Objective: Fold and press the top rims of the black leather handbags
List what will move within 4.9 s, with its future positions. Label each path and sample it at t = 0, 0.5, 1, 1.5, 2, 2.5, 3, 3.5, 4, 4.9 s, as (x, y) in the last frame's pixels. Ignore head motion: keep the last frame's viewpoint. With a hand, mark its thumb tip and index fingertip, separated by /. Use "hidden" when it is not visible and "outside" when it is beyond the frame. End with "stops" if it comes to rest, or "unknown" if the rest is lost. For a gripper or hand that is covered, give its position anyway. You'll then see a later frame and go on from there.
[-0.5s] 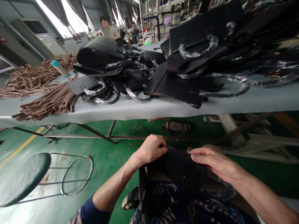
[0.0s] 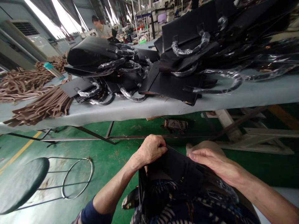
black leather handbag: (175, 177) (175, 180) (176, 179) (174, 177) (173, 178) (164, 173) (159, 170) (159, 171) (159, 170) (155, 171)
right hand: (190, 153)/(189, 158) (187, 156)/(200, 167) (188, 154)/(198, 166) (184, 153)/(187, 164) (177, 151)/(177, 156) (173, 149)/(174, 153) (166, 149)/(170, 152) (160, 147)/(163, 151) (161, 146)/(163, 150) (159, 145)/(163, 149)

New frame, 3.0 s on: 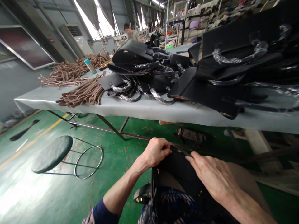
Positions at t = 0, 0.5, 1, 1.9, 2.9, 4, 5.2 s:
black leather handbag: (180, 177) (181, 178) (180, 178) (177, 177) (178, 177) (178, 176) (173, 174)
left hand: (170, 151)/(169, 153) (173, 152)/(171, 155) (168, 156)/(171, 148) (162, 156)/(172, 155) (163, 151)/(163, 154) (165, 151)/(167, 154) (157, 154)/(161, 151)
right hand: (189, 158)/(193, 162) (183, 154)/(186, 159) (184, 154)/(186, 159) (182, 152)/(185, 157) (180, 153)/(184, 157) (179, 151)/(183, 155) (169, 146)/(165, 148)

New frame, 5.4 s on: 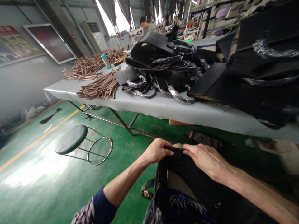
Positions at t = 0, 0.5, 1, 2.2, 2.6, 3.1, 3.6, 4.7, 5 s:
black leather handbag: (187, 180) (187, 181) (186, 180) (184, 179) (180, 177) (180, 178) (181, 160) (191, 174) (191, 172)
left hand: (172, 154)/(175, 153) (173, 154)/(176, 154) (174, 155)/(177, 154) (168, 161)/(174, 151) (169, 153)/(169, 155) (168, 151)/(171, 154) (161, 148)/(161, 142) (174, 152)/(178, 145) (173, 151)/(178, 145)
right hand: (184, 150)/(179, 151) (184, 152)/(182, 155) (179, 152)/(178, 153) (175, 148)/(175, 149) (172, 147)/(176, 150) (174, 147)/(172, 150) (176, 127)/(179, 132) (202, 152)/(203, 159) (200, 152)/(201, 158)

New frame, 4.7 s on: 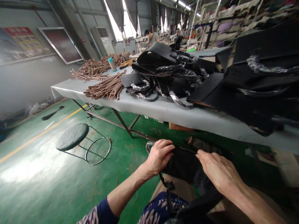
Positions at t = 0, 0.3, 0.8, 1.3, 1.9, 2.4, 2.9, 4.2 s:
left hand: (172, 153)/(176, 147) (171, 152)/(176, 147) (170, 152)/(176, 149) (172, 150)/(176, 149) (169, 148)/(172, 144) (174, 151)/(175, 152) (172, 155)/(173, 155) (171, 157)/(175, 154)

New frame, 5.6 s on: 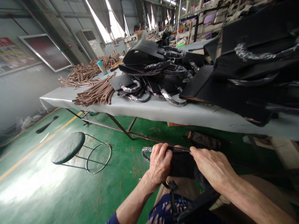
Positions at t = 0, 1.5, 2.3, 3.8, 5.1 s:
left hand: (170, 155)/(172, 153) (169, 153)/(172, 153) (167, 147)/(169, 146) (176, 151)/(177, 154) (162, 143)/(168, 147)
right hand: (196, 153)/(193, 157) (194, 153)/(193, 157) (190, 154)/(194, 160) (181, 150)/(182, 159) (179, 150)/(180, 159)

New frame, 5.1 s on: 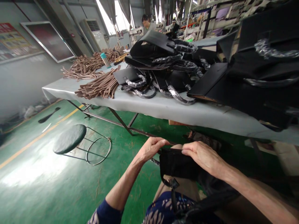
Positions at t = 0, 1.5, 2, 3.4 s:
black leather handbag: (189, 174) (187, 179) (184, 178) (194, 177)
left hand: (166, 141)/(171, 145) (170, 152)/(171, 153) (166, 155)/(168, 150) (188, 152)/(181, 156)
right hand: (183, 150)/(184, 158) (172, 150)/(175, 159) (172, 150)/(173, 158) (224, 149)/(214, 153)

